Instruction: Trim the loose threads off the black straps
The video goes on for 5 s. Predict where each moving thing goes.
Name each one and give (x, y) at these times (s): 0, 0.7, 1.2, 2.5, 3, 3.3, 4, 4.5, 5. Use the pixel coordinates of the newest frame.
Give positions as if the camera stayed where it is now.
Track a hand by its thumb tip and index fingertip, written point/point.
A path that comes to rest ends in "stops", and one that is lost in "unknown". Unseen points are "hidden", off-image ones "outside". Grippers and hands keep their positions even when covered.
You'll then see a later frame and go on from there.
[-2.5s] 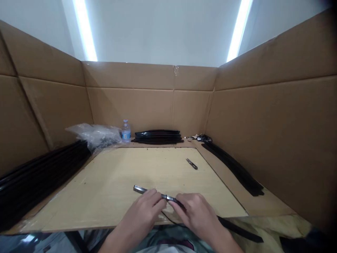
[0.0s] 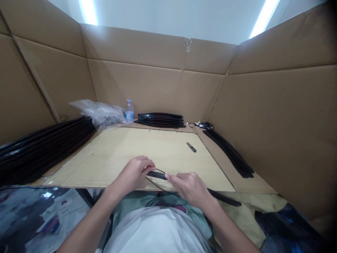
long black strap: (185, 183) (187, 191) (188, 197) (190, 175) (193, 186) (191, 190) (186, 190) (185, 186) (189, 181)
thin black cord: (155, 185) (165, 186) (168, 191) (174, 176) (173, 189) (168, 189) (168, 182) (163, 189) (150, 179)
left hand: (154, 168)/(156, 172) (164, 187)/(168, 189) (167, 190)/(166, 193) (173, 180)/(173, 187) (164, 180)/(169, 187) (169, 184)/(169, 189) (162, 178)/(168, 182) (162, 173)/(164, 180) (146, 160)/(145, 162)
right hand: (175, 180)/(167, 176) (180, 193)/(171, 190) (181, 204)/(175, 195) (184, 177)/(184, 174) (177, 182)/(181, 185) (175, 188)/(180, 190) (174, 190)/(177, 190) (177, 187)/(165, 181) (189, 182)/(176, 176)

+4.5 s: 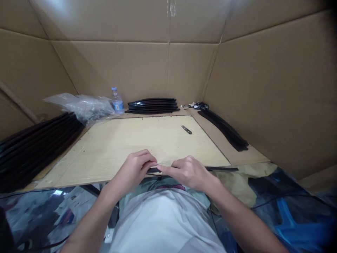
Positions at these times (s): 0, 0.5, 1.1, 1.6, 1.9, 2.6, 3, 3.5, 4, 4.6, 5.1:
long black strap: (179, 169) (182, 164) (183, 156) (185, 175) (184, 179) (182, 192) (184, 200) (184, 207) (180, 176) (178, 165) (175, 165)
thin black cord: (157, 175) (142, 168) (137, 166) (166, 174) (168, 180) (172, 196) (173, 189) (172, 187) (166, 176) (159, 155) (155, 156)
left hand: (154, 160)/(157, 166) (135, 150)/(135, 152) (128, 141)/(129, 142) (162, 175)/(168, 171) (170, 189)/(176, 180) (161, 189)/(172, 188) (165, 198)/(174, 198) (165, 204)/(175, 203) (164, 167)/(160, 173) (168, 157)/(160, 159) (163, 157)/(157, 150)
right hand: (172, 171)/(159, 167) (183, 165)/(169, 160) (183, 160)/(173, 153) (184, 179)/(169, 177) (179, 183)/(167, 182) (181, 198)/(173, 187) (183, 201)/(178, 194) (183, 196)/(177, 201) (175, 180)/(170, 171) (170, 159)/(171, 144) (164, 161)/(169, 148)

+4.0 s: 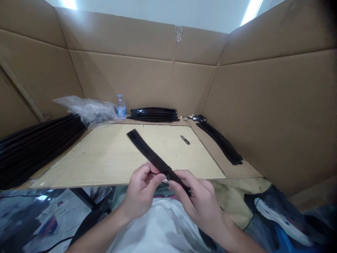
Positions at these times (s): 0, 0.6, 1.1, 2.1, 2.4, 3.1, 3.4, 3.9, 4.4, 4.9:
long black strap: (179, 183) (177, 173) (173, 173) (173, 175) (173, 175) (172, 176) (172, 176) (169, 179) stops
thin black cord: (165, 182) (160, 162) (156, 162) (155, 165) (155, 166) (154, 167) (153, 167) (151, 168) (151, 169) (150, 170)
left hand: (164, 173)/(160, 178) (168, 164)/(160, 166) (163, 164)/(158, 157) (162, 167)/(159, 164) (162, 168)/(160, 166) (162, 168)/(161, 169) (162, 166)/(160, 167) (162, 165)/(161, 168) (162, 164)/(161, 172) (164, 166)/(161, 173)
right hand: (174, 186)/(170, 177) (170, 166)/(172, 152) (164, 168)/(169, 156) (163, 168)/(169, 161) (163, 169)/(170, 161) (162, 169)/(170, 164) (163, 167)/(166, 162) (165, 166)/(163, 172) stops

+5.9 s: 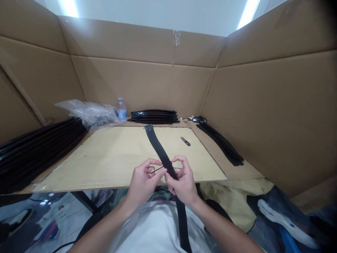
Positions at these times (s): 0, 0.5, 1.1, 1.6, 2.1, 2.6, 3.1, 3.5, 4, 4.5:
long black strap: (174, 177) (174, 176) (170, 176) (169, 184) (169, 184) (168, 179) (163, 173) (157, 162) stops
thin black cord: (157, 169) (157, 171) (154, 171) (153, 176) (156, 185) (155, 183) (153, 180) (147, 181) stops
left hand: (165, 170)/(161, 167) (165, 172)/(163, 169) (166, 175)/(164, 175) (168, 183)/(166, 177) (165, 177)/(162, 177) (158, 161)/(153, 166) (150, 155)/(148, 158) (141, 150)/(137, 155) stops
right hand: (165, 171)/(174, 164) (166, 172)/(175, 164) (173, 172)/(175, 175) (163, 195)/(170, 183) (164, 182)/(173, 180) (165, 170)/(164, 166) (163, 168)/(158, 170) (164, 164)/(162, 174) (164, 165)/(160, 162) (165, 165)/(163, 167)

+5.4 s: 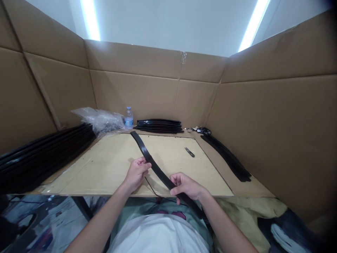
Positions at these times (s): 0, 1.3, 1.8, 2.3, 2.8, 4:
long black strap: (163, 177) (160, 173) (156, 138) (153, 144) (155, 143) (153, 148)
thin black cord: (154, 190) (151, 191) (167, 175) (166, 177) (167, 178) (170, 178)
left hand: (153, 164)/(152, 160) (146, 158)/(142, 164) (150, 129)/(147, 132) (143, 136)/(139, 140) (145, 138)/(140, 143) (144, 136)/(144, 136)
right hand: (171, 195)/(175, 188) (169, 176)/(171, 179) (162, 148)/(162, 146) (165, 156)/(164, 154) (168, 149)/(168, 153) (176, 153)/(168, 166)

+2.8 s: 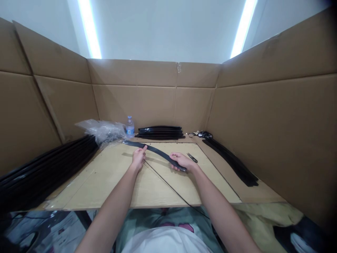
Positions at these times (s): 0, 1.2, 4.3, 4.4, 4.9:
long black strap: (157, 151) (155, 156) (148, 153) (149, 153) (155, 157)
left hand: (147, 146)/(142, 152) (145, 144)/(146, 145) (142, 145)/(140, 147) (143, 145)/(141, 147) (146, 144)/(147, 145)
right hand: (170, 156)/(171, 160) (178, 160)/(171, 174) (226, 136)/(228, 133) (208, 144)/(210, 141) (162, 163)/(159, 165)

